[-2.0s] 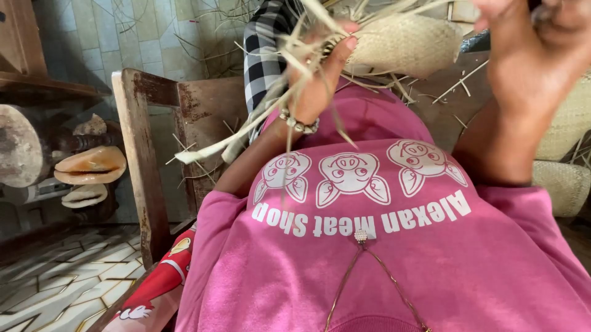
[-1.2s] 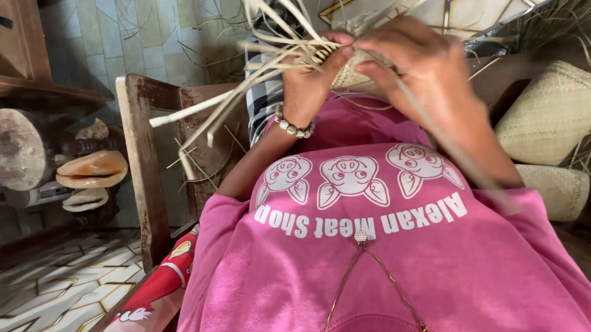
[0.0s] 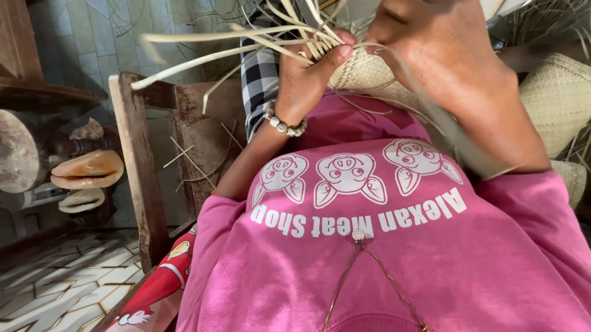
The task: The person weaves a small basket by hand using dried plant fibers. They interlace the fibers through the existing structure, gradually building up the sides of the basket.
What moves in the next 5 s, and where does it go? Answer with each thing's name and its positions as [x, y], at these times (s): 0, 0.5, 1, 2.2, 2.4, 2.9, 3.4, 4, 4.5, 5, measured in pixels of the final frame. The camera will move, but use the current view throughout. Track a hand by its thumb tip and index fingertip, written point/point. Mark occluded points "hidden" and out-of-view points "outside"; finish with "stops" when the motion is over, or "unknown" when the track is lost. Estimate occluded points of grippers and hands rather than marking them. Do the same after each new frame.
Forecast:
partly woven straw basket with loose strands: [365, 66] [385, 67] [367, 68] [384, 48] [375, 7] [362, 32] [375, 33] [370, 59] [374, 64] [360, 45]
left hand: [349, 45]/[352, 44] [355, 53]/[356, 52] [351, 57]/[347, 37] [338, 53]/[334, 44] [339, 57]/[334, 49] [340, 64]/[345, 38] [348, 46]/[356, 40] [340, 54]/[345, 46] [351, 59]/[350, 51] [337, 50]/[329, 47]
right hand: [397, 34]/[391, 46] outside/[415, 22] [358, 31]/[350, 31] outside/[476, 21] [394, 40]/[404, 32] [372, 19]/[376, 26] [365, 53]/[369, 60] [384, 27]/[386, 37] [393, 12]/[381, 30] [387, 19]/[376, 30]

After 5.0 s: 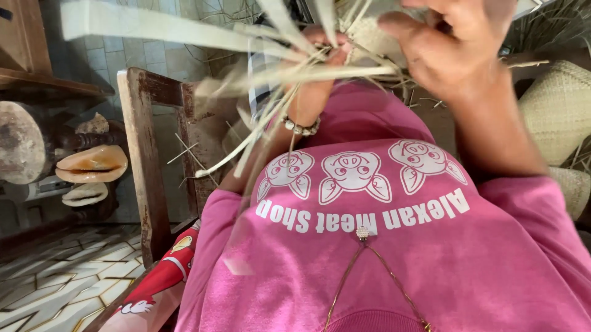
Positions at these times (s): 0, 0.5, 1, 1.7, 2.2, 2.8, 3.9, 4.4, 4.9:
partly woven straw basket with loose strands: [369, 44] [382, 41] [373, 44] [379, 11] [387, 23] [375, 21] [381, 19] [397, 21] [391, 29]
left hand: [346, 48]/[338, 45] [355, 51]/[358, 49] [362, 51]/[347, 42] [356, 43]/[356, 36] [359, 36]/[363, 34] [366, 52]/[363, 43] [365, 50]/[361, 55] [362, 51]/[370, 53] [365, 46]/[369, 48]
right hand: [399, 16]/[387, 28] [405, 2]/[410, 9] [372, 26]/[377, 33] [390, 53]/[394, 41] [389, 30]/[387, 33] [395, 24]/[397, 20] [392, 30]/[392, 41] [418, 40]/[412, 48] [391, 66]/[394, 66]

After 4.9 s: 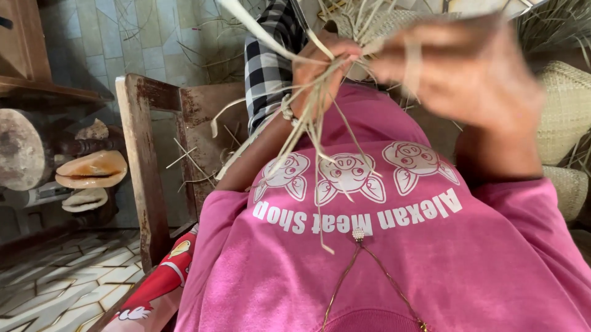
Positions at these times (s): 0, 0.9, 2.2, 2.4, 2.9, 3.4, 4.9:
partly woven straw basket with loose strands: [379, 32] [380, 60] [380, 83] [370, 80] [339, 77] [347, 58] [348, 36]
left hand: [356, 49]/[360, 51] [359, 61]/[357, 56] [352, 74]/[352, 72] [338, 83]/[327, 57] [326, 82]/[307, 61] [338, 57]/[330, 37] [319, 64]/[319, 61]
right hand: [379, 69]/[382, 68] [359, 24]/[363, 27] [431, 29]/[452, 37] [423, 38]/[423, 50] [348, 74]/[344, 66] [345, 50]/[349, 43] [373, 22]/[369, 32]

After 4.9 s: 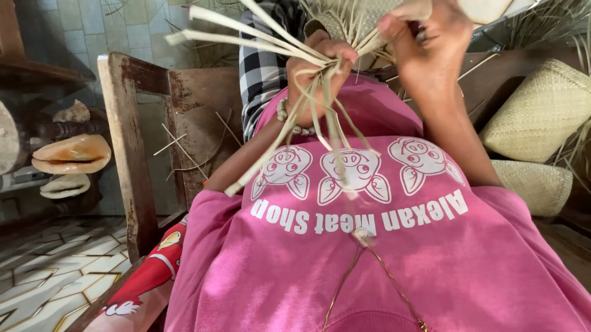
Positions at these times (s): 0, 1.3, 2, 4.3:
left hand: [327, 55]/[326, 52] [342, 65]/[358, 61] [335, 51]/[332, 64] [352, 54]/[343, 70]
right hand: [389, 12]/[384, 23] [414, 34]/[394, 43] [348, 46]/[351, 54] [378, 26]/[383, 34]

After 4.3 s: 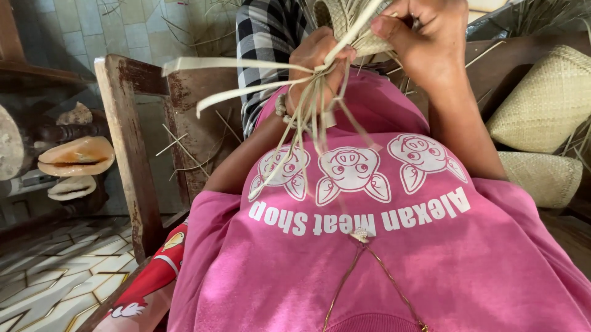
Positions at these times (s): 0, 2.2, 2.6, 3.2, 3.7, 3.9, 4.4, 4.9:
partly woven straw basket with loose strands: [358, 26] [366, 30] [364, 22] [358, 24] [381, 33] [383, 31] [363, 35] [362, 44]
left hand: [346, 48]/[337, 65] [346, 51]/[347, 46] [323, 61]/[327, 50] [349, 74]/[351, 63] [355, 54]/[356, 61] [355, 58]/[359, 58] [354, 58]/[358, 57] [350, 56]/[348, 50]
right hand: [372, 18]/[378, 26] [375, 34]/[384, 22] [381, 22]/[390, 32] [355, 39]/[365, 38] [402, 27]/[416, 39] [373, 82]/[381, 77] [369, 43]/[371, 56] [369, 18]/[360, 34]

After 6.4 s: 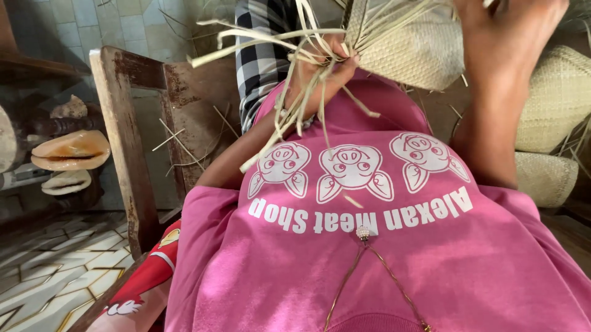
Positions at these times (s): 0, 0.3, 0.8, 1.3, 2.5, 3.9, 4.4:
partly woven straw basket with loose strands: [402, 44] [388, 19] [385, 20] [377, 25] [380, 61] [386, 34] [375, 29]
left hand: [350, 59]/[341, 54] [352, 54]/[341, 68] [353, 60]/[345, 66] [361, 64]/[351, 69] [355, 60]/[360, 61] [350, 62]/[348, 55] [346, 70]/[345, 63]
right hand: outside/[447, 10] [377, 56]/[377, 40] [374, 48]/[371, 43] [382, 28]/[387, 40] [377, 55]/[373, 58] [364, 64]/[371, 52] [379, 45]/[369, 52]

